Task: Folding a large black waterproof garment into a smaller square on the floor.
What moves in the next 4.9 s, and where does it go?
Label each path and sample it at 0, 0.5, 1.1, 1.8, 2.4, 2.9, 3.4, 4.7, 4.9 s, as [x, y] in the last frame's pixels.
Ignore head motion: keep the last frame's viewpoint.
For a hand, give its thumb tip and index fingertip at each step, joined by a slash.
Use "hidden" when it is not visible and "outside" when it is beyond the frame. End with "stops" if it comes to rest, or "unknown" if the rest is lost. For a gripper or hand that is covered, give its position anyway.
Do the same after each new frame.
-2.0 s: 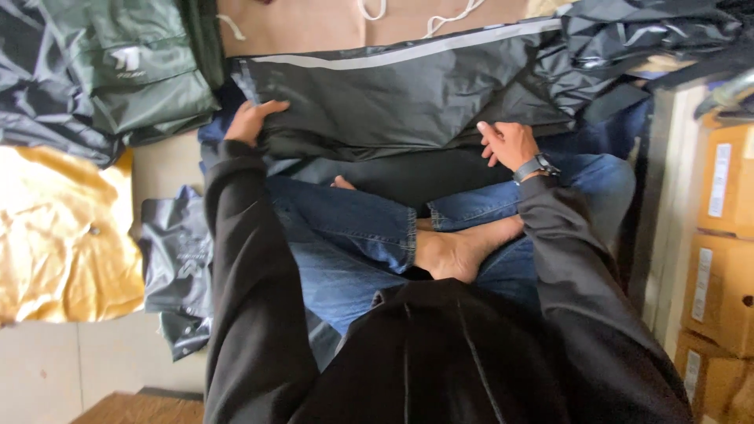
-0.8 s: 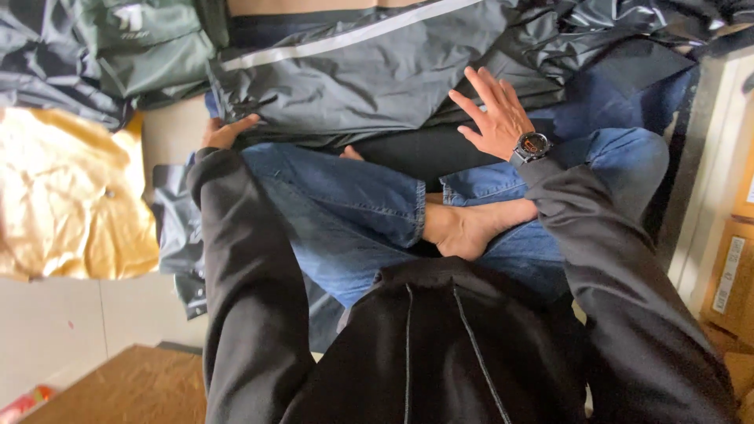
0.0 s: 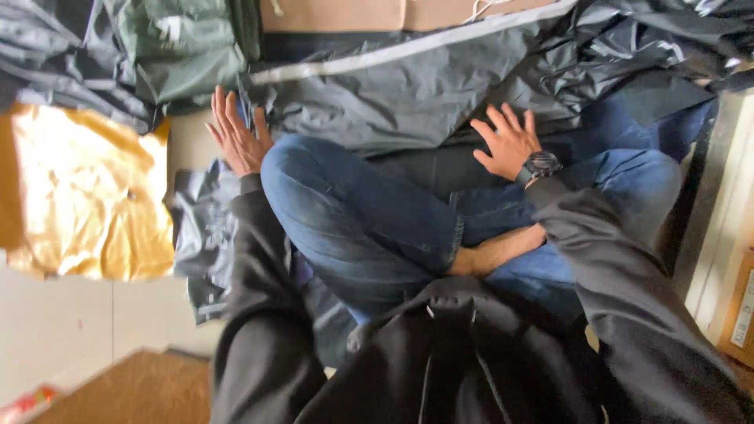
black waterproof garment with reflective stripe: [418, 92] [413, 79] [416, 87] [420, 79] [411, 83] [394, 86] [391, 84] [414, 74] [421, 65]
left hand: [262, 112]/[235, 97] [342, 111]/[316, 68] [342, 98]/[313, 59] [314, 66]/[307, 30] [318, 98]/[303, 61] [317, 98]/[302, 61] [316, 96]/[302, 58] [317, 83]/[303, 43] [316, 79]/[301, 37]
right hand: [475, 150]/[474, 122] [478, 28]/outside [495, 36]/[518, 1] [496, 27]/outside [489, 36]/[512, 0] [398, 78]/[411, 39] [400, 75]/[412, 38] [486, 47]/[506, 8] [558, 38]/[571, 8]

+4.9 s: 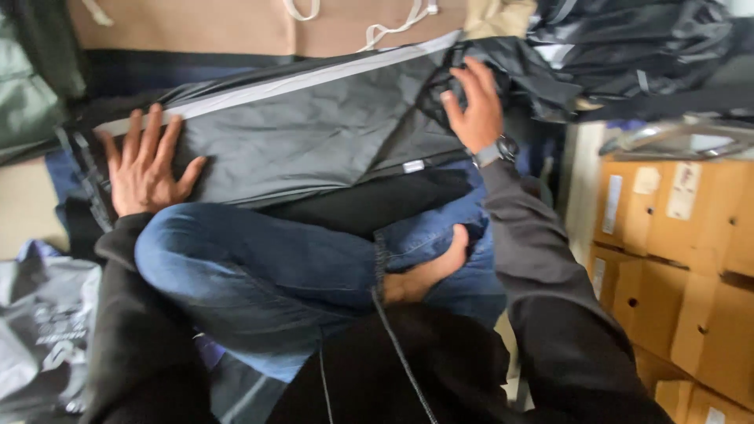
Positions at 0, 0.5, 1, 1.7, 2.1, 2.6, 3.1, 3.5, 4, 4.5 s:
black waterproof garment with reflective stripe: [324, 132] [334, 116] [323, 120] [325, 147] [325, 154] [316, 150] [301, 149] [300, 141] [336, 140] [333, 132]
left hand: [204, 161]/[174, 115] [227, 132]/[201, 110] [344, 157]/[328, 130] [423, 151]/[416, 110] [418, 132]/[421, 116] [408, 131]/[419, 113] [341, 105]/[378, 109] [313, 85]/[370, 114] [357, 83]/[372, 63] [376, 53]/[389, 47]
right hand: [447, 95]/[453, 70] [527, 90]/[542, 69] [574, 37]/[572, 43] [501, 126]/[516, 105] [512, 126]/[519, 117] [427, 196]/[428, 204] [483, 141]/[488, 109] [489, 109]/[490, 99] [504, 99]/[496, 88] [470, 136]/[476, 102]

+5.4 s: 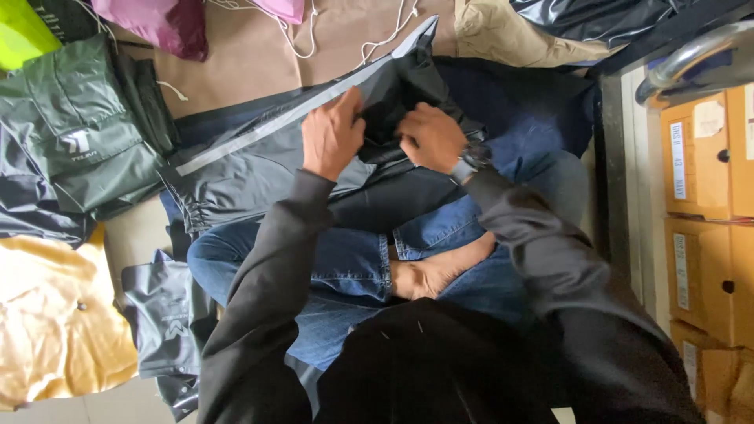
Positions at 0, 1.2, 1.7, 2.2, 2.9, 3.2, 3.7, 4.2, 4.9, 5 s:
left hand: [360, 122]/[355, 115] [348, 169]/[349, 158] [365, 129]/[351, 118] [395, 111]/[381, 107] [396, 139]/[375, 104] [396, 141]/[376, 99] [361, 117]/[352, 114] [385, 106]/[377, 106] [348, 140]/[329, 124] [334, 149]/[316, 126]
right hand: [404, 131]/[401, 132] [460, 88]/[449, 76] [438, 46]/[449, 31] [436, 25]/[435, 32] [441, 54]/[445, 51] [428, 34]/[421, 12] [397, 95]/[412, 39] [417, 132]/[434, 55] [390, 106]/[401, 62] [389, 109]/[402, 61]

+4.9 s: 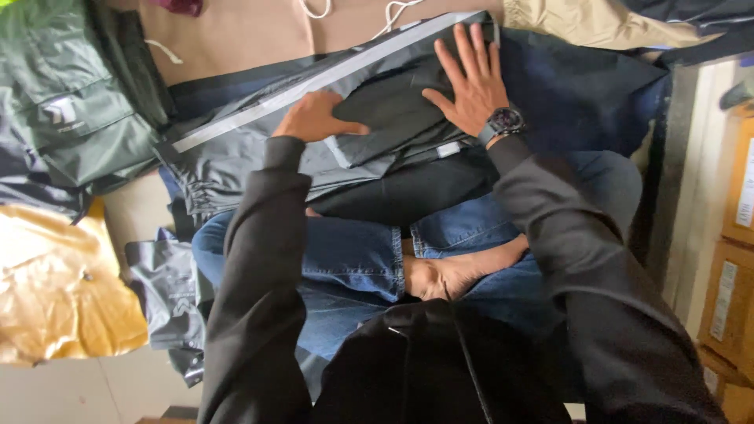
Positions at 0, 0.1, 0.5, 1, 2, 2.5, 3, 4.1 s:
black waterproof garment with reflective stripe: [342, 124] [343, 120] [338, 121] [338, 121] [330, 118] [367, 119] [358, 121] [397, 91]
left hand: [367, 128]/[346, 106] [351, 138]/[332, 109] [402, 141]/[381, 92] [399, 147]/[375, 96] [386, 136]/[358, 88] [196, 186]/[201, 209] [213, 181]/[204, 202] [228, 160]/[233, 169]
right hand: [418, 90]/[435, 38] [417, 93]/[436, 36] [419, 94]/[440, 36] [418, 93]/[436, 40] [437, 102]/[453, 65] [345, 169]/[337, 132] [484, 70]/[513, 72] [312, 134]/[318, 89]

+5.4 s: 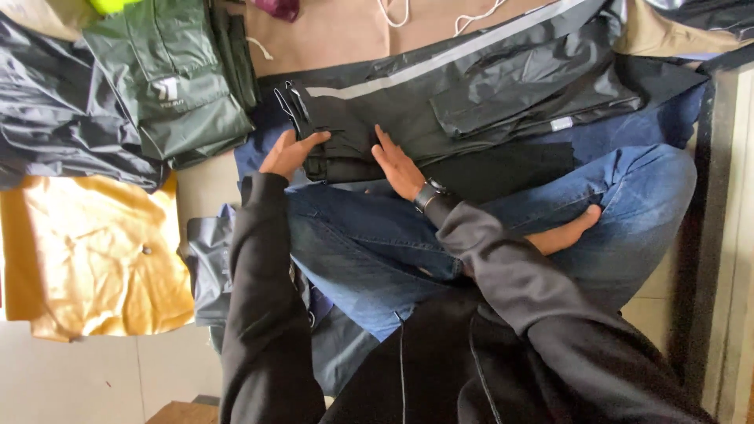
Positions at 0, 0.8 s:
black waterproof garment with reflective stripe: [459, 97] [500, 94]
left hand: [331, 134]/[319, 138] [406, 129]/[401, 132]
right hand: [374, 148]/[378, 126] [427, 138]/[420, 143]

